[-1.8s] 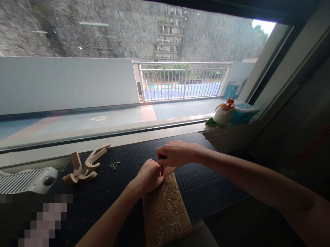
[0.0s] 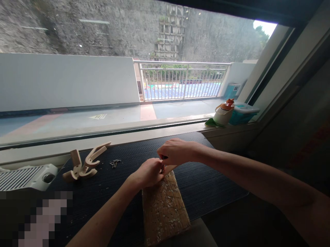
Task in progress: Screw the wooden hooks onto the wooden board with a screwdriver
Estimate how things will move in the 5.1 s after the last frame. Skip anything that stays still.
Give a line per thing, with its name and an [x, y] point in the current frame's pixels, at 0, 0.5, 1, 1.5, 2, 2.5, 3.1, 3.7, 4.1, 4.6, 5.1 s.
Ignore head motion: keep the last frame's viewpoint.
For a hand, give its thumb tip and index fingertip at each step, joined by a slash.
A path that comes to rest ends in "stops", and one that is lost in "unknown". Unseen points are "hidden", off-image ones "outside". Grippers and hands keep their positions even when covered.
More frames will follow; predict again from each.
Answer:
black-handled screwdriver: [163, 158] [162, 161] [161, 160] [159, 160] [159, 161] [159, 161] [160, 162] [159, 161] [156, 160] [158, 159] [159, 162]
right hand: [163, 162]/[164, 161] [162, 164]/[164, 162] [162, 165]/[164, 162] [159, 164]/[159, 161] [159, 165]/[161, 161] [158, 161]/[162, 161] [160, 165]/[160, 163] [158, 167]/[158, 162] [156, 163]/[158, 162] [158, 160]/[161, 161] [160, 165]/[160, 162]

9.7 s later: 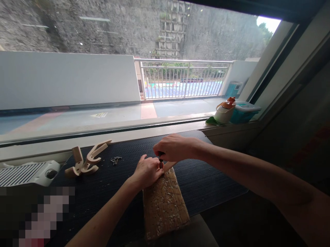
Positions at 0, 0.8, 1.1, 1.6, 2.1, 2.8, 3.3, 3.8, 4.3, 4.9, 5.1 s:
black-handled screwdriver: [160, 156] [159, 157] [160, 155] [159, 156] [161, 153] [192, 151] [168, 165] [170, 133] [167, 135] [168, 120] [165, 130]
wooden board: [165, 202] [165, 202] [165, 202] [165, 202] [165, 202] [165, 202] [162, 178] [162, 173] stops
wooden hook: [166, 167] [165, 168] [166, 168] [165, 168] [166, 168] [163, 170] [157, 156] [158, 154] [163, 151] stops
left hand: [163, 168]/[162, 172] [163, 168]/[161, 172] [162, 168]/[162, 171] [163, 167]/[161, 171] [164, 171]/[162, 171] [147, 172]/[140, 157] [158, 187]/[143, 174] [153, 151]/[147, 143] [158, 155]/[157, 158] [159, 150]/[160, 152] [158, 151]/[161, 153]
right hand: [162, 158]/[159, 158] [159, 160]/[158, 159] [159, 159]/[160, 156] [157, 158]/[157, 156] [158, 152]/[161, 152] [189, 150]/[189, 152] [173, 164]/[170, 166] [176, 130]/[174, 133] [170, 133]/[168, 135] [169, 117]/[170, 118] [164, 126]/[166, 128]

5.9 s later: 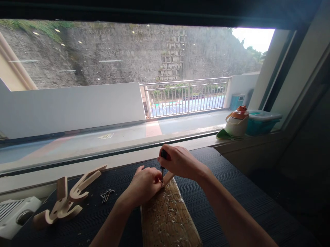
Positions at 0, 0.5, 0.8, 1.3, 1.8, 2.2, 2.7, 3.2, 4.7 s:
right hand: [160, 159]/[163, 159] [159, 163]/[160, 162] [161, 160]/[158, 158] [157, 164]/[153, 158] [153, 165]/[150, 158] [153, 163]/[152, 159] [156, 163]/[153, 154] [159, 162]/[157, 158] [155, 162]/[148, 156]

